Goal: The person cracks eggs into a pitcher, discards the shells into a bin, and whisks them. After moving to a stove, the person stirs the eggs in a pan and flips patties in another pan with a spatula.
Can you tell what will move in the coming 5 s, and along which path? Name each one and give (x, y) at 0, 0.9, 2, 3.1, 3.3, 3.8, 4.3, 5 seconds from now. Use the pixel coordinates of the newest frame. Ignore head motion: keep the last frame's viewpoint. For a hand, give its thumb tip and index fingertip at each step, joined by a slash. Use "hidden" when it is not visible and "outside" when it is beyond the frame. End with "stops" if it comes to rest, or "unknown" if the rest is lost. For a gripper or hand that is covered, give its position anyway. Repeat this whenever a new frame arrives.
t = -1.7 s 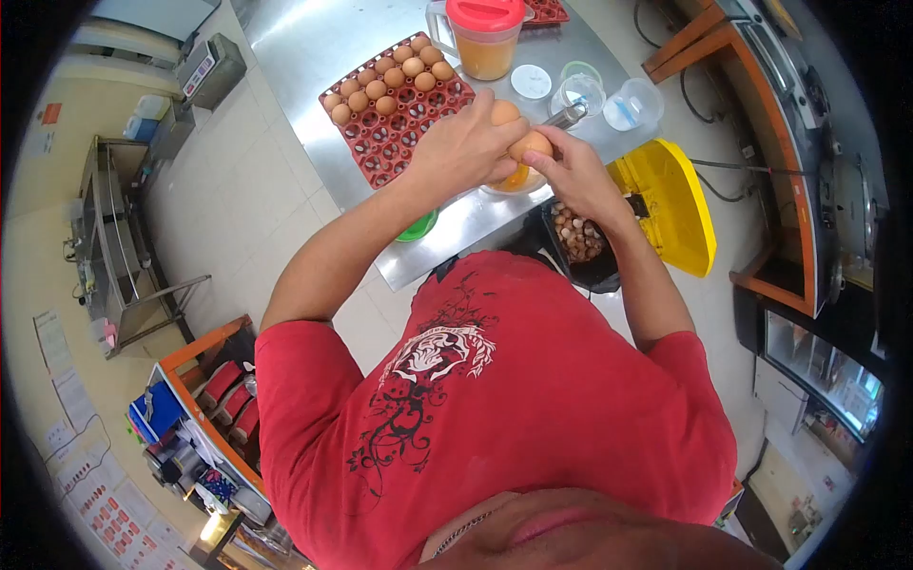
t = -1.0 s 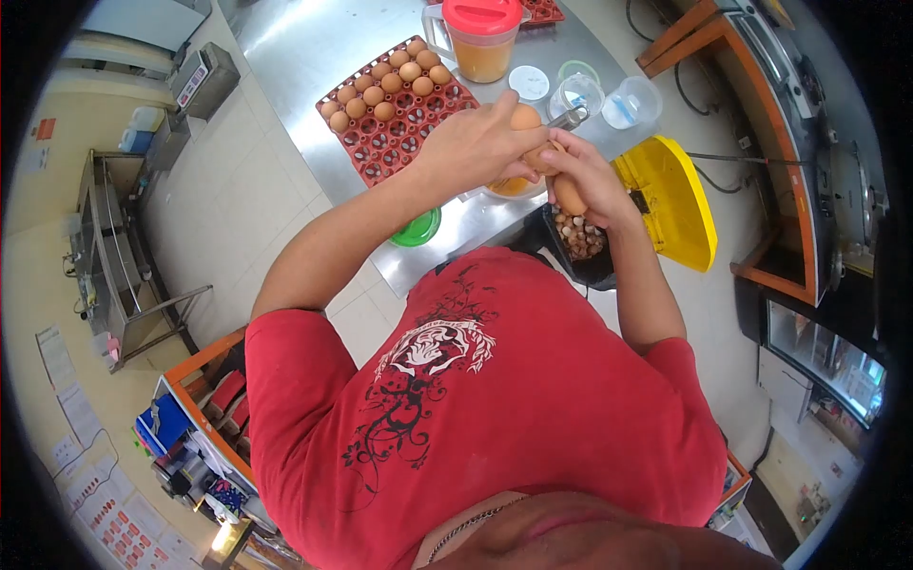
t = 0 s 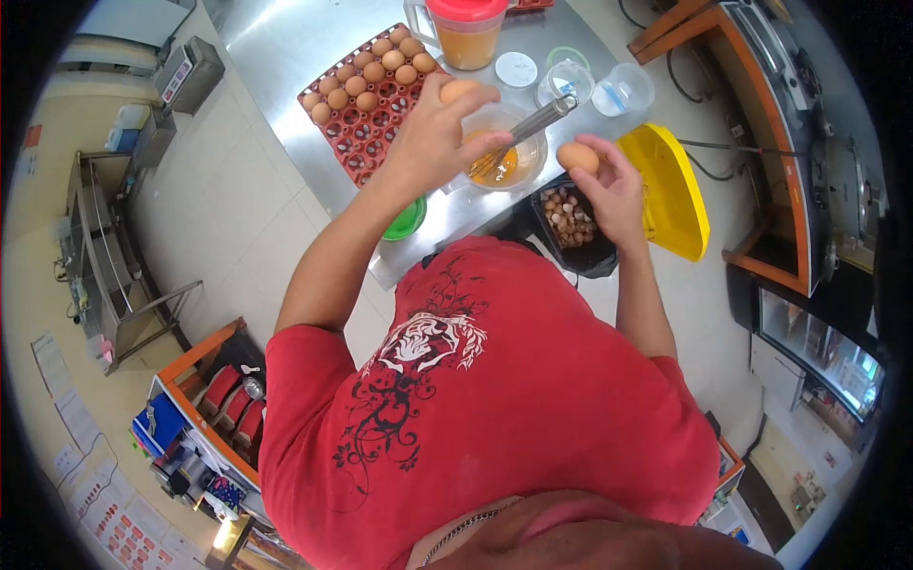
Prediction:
brown egg: (578, 158) (518, 142) hidden hidden hidden hidden hidden hidden
brown egg: (459, 94) (491, 111) (556, 151) (523, 141) (559, 171) hidden hidden hidden
brown egg: hidden hidden hidden hidden hidden (540, 151) (527, 142) (567, 182)
left hand: (504, 140)/(493, 96) (497, 165)/(512, 124) (533, 146)/(524, 113) (497, 161)/(523, 123) (490, 138)/(493, 96) (515, 124)/(537, 108) (517, 159)/(539, 138) (460, 134)/(467, 93)
right hand: (575, 166)/(576, 138) (513, 153)/(517, 124) (546, 166)/(549, 131) (507, 153)/(513, 127) (550, 184)/(550, 158) (531, 165)/(537, 122) (522, 154)/(518, 124) (568, 190)/(563, 160)

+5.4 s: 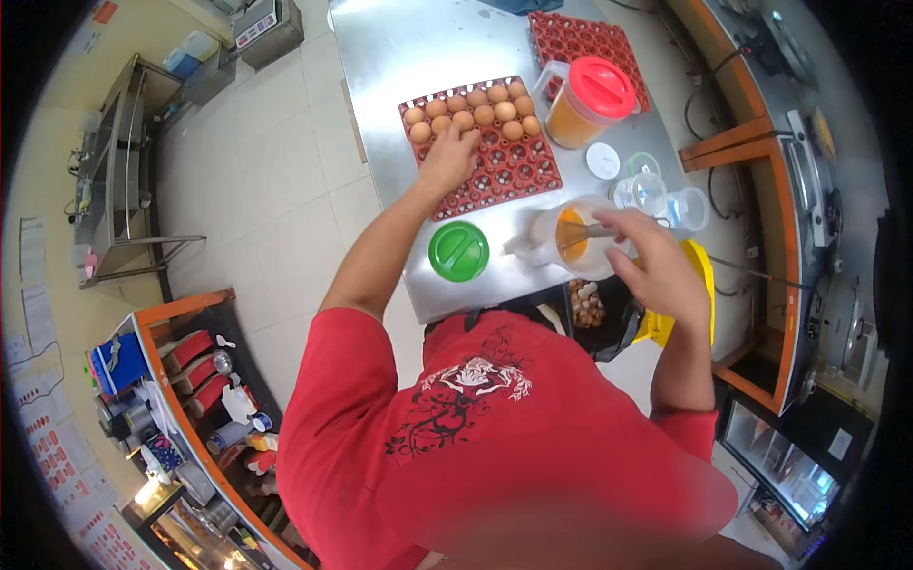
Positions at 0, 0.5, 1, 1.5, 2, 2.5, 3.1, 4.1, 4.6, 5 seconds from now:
brown egg: (453, 143) (421, 141) (420, 132) (401, 158) (399, 206) (418, 223) (505, 232) hidden hidden hidden
brown egg: (419, 133) (419, 133) (405, 133) (388, 133) (385, 183) (409, 196) (499, 194) (604, 211) (600, 207) (610, 212)
brown egg: (512, 130) (513, 131) hidden hidden hidden (369, 184) (657, 290) (630, 292) (620, 284) (629, 285)
brown egg: (505, 111) (505, 111) (505, 111) (498, 116) (486, 124) (462, 142) (652, 260) (622, 252) (609, 243) (625, 248)
left hand: (473, 155)/(478, 132) (412, 116)/(418, 118) (422, 138)/(417, 118) (387, 122)/(397, 121) (385, 171)/(389, 163) (407, 179)/(419, 181) (490, 179)/(500, 174) (608, 267)/(618, 229) (595, 256)/(607, 227) (604, 262)/(620, 230)
right hand: (617, 252)/(604, 215) (508, 127)/(522, 113) (506, 116)/(520, 108) (495, 108)/(498, 98) (471, 114)/(473, 111) (469, 252)/(457, 224) (649, 278)/(656, 242) (636, 249)/(614, 247) (618, 247)/(603, 244) (618, 251)/(618, 236)

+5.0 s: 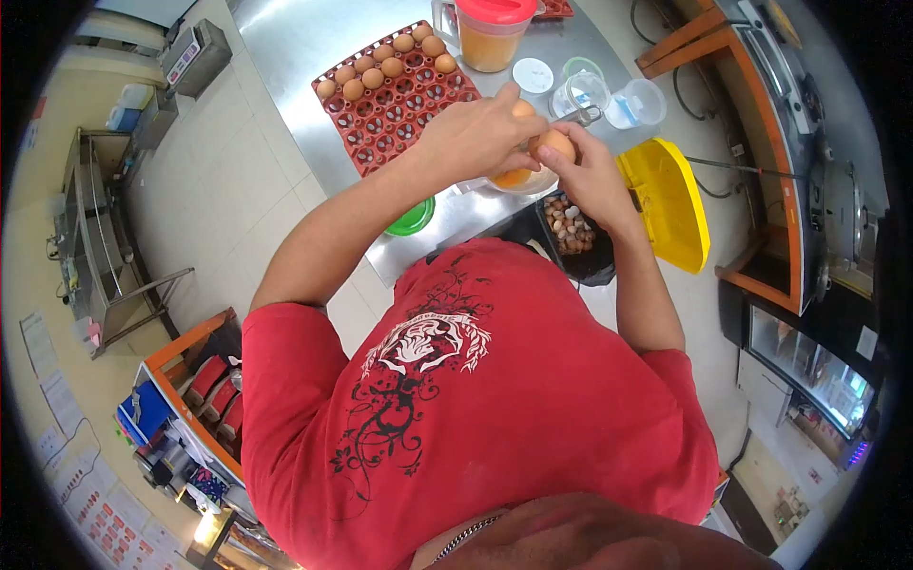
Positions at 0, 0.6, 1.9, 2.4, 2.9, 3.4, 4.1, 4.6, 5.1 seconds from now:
brown egg: hidden hidden hidden hidden hidden hidden (547, 147) (572, 159) (564, 152)
brown egg: (521, 111) (481, 99) (526, 120) (555, 142) (573, 156) (546, 145) hidden hidden hidden
brown egg: (576, 189) (594, 187) (552, 150) hidden hidden hidden hidden hidden hidden
left hand: (531, 168)/(540, 128) (519, 146)/(509, 110) (531, 160)/(546, 127) (574, 155)/(572, 113) (546, 169)/(564, 125) (522, 153)/(554, 125) (542, 105)/(556, 89) (544, 170)/(570, 139) (533, 166)/(560, 144)
right hand: (541, 150)/(543, 136) (612, 180)/(595, 164) (544, 159)/(550, 129) (567, 187)/(575, 136) (568, 172)/(573, 136) (543, 154)/(545, 126) (544, 184)/(549, 126) (567, 173)/(569, 135) (556, 166)/(555, 124)

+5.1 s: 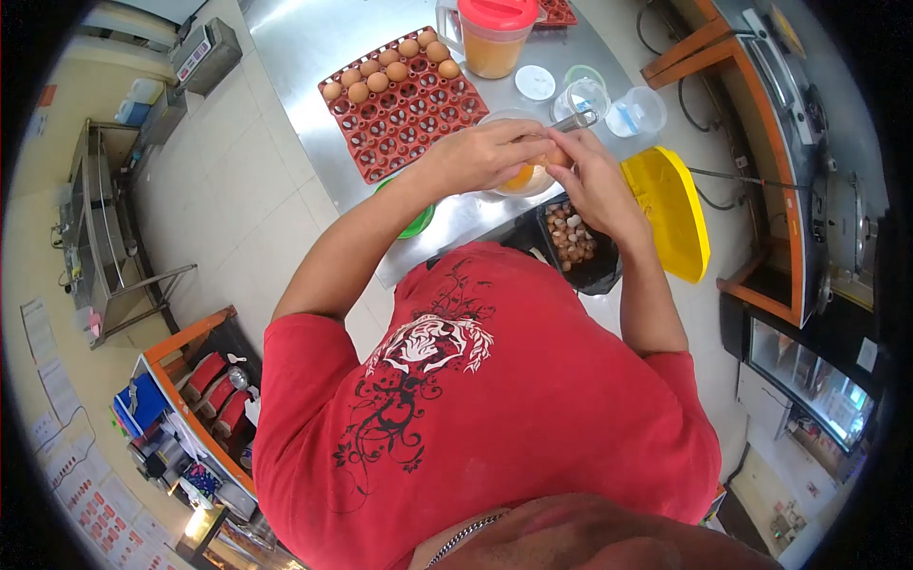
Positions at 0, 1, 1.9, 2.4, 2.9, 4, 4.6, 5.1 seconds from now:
brown egg: (332, 91) (322, 88) (332, 87) (307, 116) (315, 106) hidden hidden hidden
brown egg: (357, 93) (357, 93) (331, 92) (312, 92) (319, 69) (529, 120) (523, 111) (511, 104)
brown egg: (448, 68) (448, 68) hidden hidden (530, 70) hidden hidden hidden
brown egg: (397, 71) (397, 71) (395, 71) (416, 52) (480, 4) (574, 172) (547, 148) (588, 191)
left hand: (528, 167)/(554, 145) (335, 95)/(331, 76) (340, 86)/(337, 78) (293, 88)/(319, 81) (300, 69)/(332, 51) (537, 171)/(546, 140) (526, 165)/(540, 131) (524, 166)/(532, 123)
right hand: (551, 167)/(550, 126) (439, 64)/(449, 57) (392, 76)/(406, 56) (379, 49)/(383, 51) outside (568, 183)/(577, 149) (544, 160)/(546, 129) (580, 196)/(582, 180)

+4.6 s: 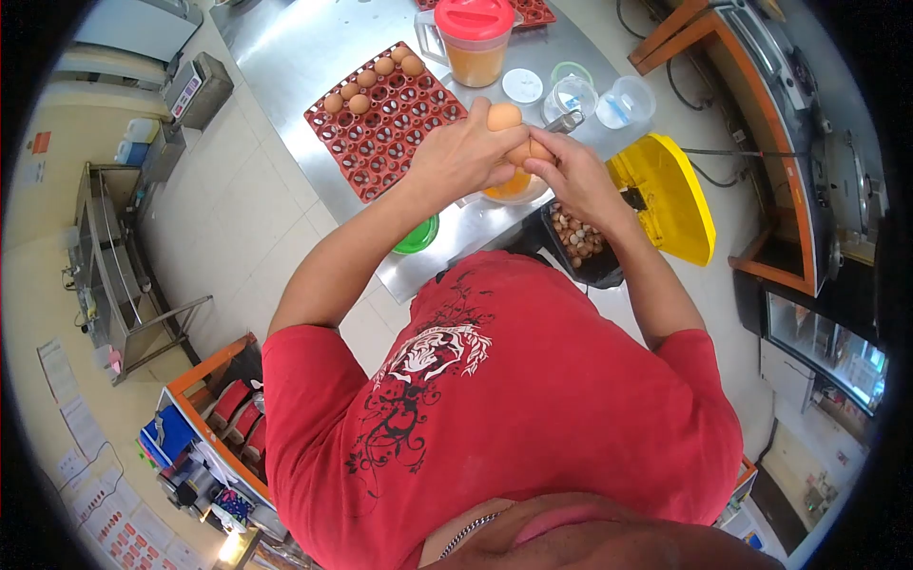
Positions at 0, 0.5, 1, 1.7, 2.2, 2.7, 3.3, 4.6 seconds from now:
brown egg: (504, 118) (490, 114) (475, 106) (512, 127) (501, 119) (565, 164) (544, 157) hidden
brown egg: hidden hidden (593, 177) (536, 159) (577, 188) hidden hidden hidden
brown egg: (531, 151) (576, 187) hidden hidden hidden hidden hidden hidden
left hand: (512, 170)/(521, 136) (510, 172)/(512, 129) (515, 157)/(503, 113) (515, 176)/(524, 147) (514, 162)/(522, 135) (563, 162)/(560, 108) (524, 172)/(545, 142) (558, 152)/(551, 113)
right hand: (528, 163)/(528, 132) (568, 195)/(570, 177) (584, 186)/(583, 157) (529, 167)/(531, 141) (568, 193)/(570, 171) (552, 185)/(552, 142) (533, 161)/(528, 139) (545, 182)/(550, 135)

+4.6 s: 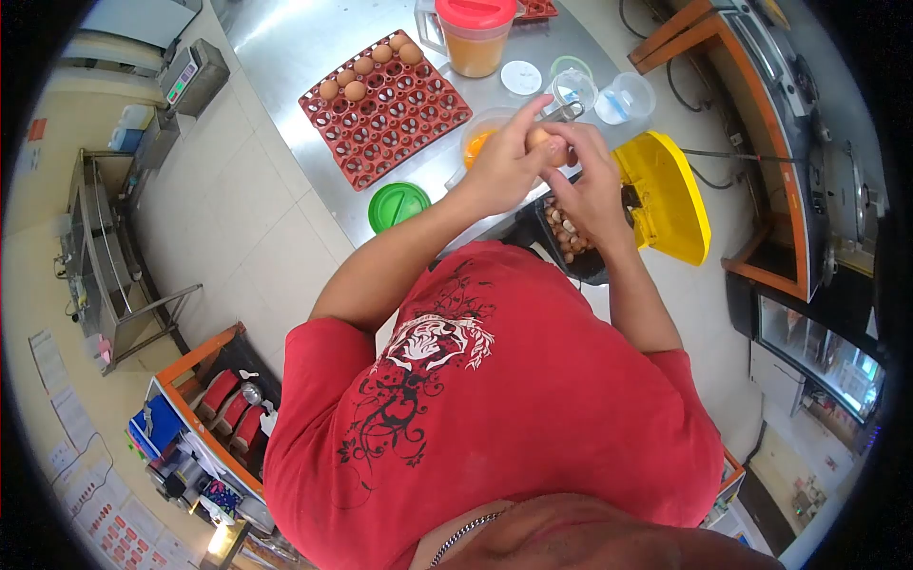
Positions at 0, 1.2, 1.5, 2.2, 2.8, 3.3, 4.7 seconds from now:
brown egg: (544, 144) (554, 150) (585, 210) hidden hidden hidden hidden
brown egg: (354, 91) (354, 91) (335, 89) (301, 92) (291, 111) (283, 127) hidden
brown egg: (328, 88) (328, 88) (328, 88) hidden hidden (278, 112) (502, 115)
brown egg: (381, 53) (381, 53) (381, 53) (381, 53) (381, 53) (381, 53) (556, 157)
left hand: (556, 142)/(550, 102) (536, 171)/(565, 135) (396, 103)/(384, 73) (315, 90)/(310, 82) (332, 95)/(328, 81) (275, 111)/(287, 106) (516, 164)/(521, 131)
right hand: (542, 171)/(549, 124) (541, 158)/(539, 130) (613, 184)/(614, 154) (394, 54)/(394, 50) (405, 57)/(403, 48) (369, 40)/(373, 43) (550, 174)/(563, 139)

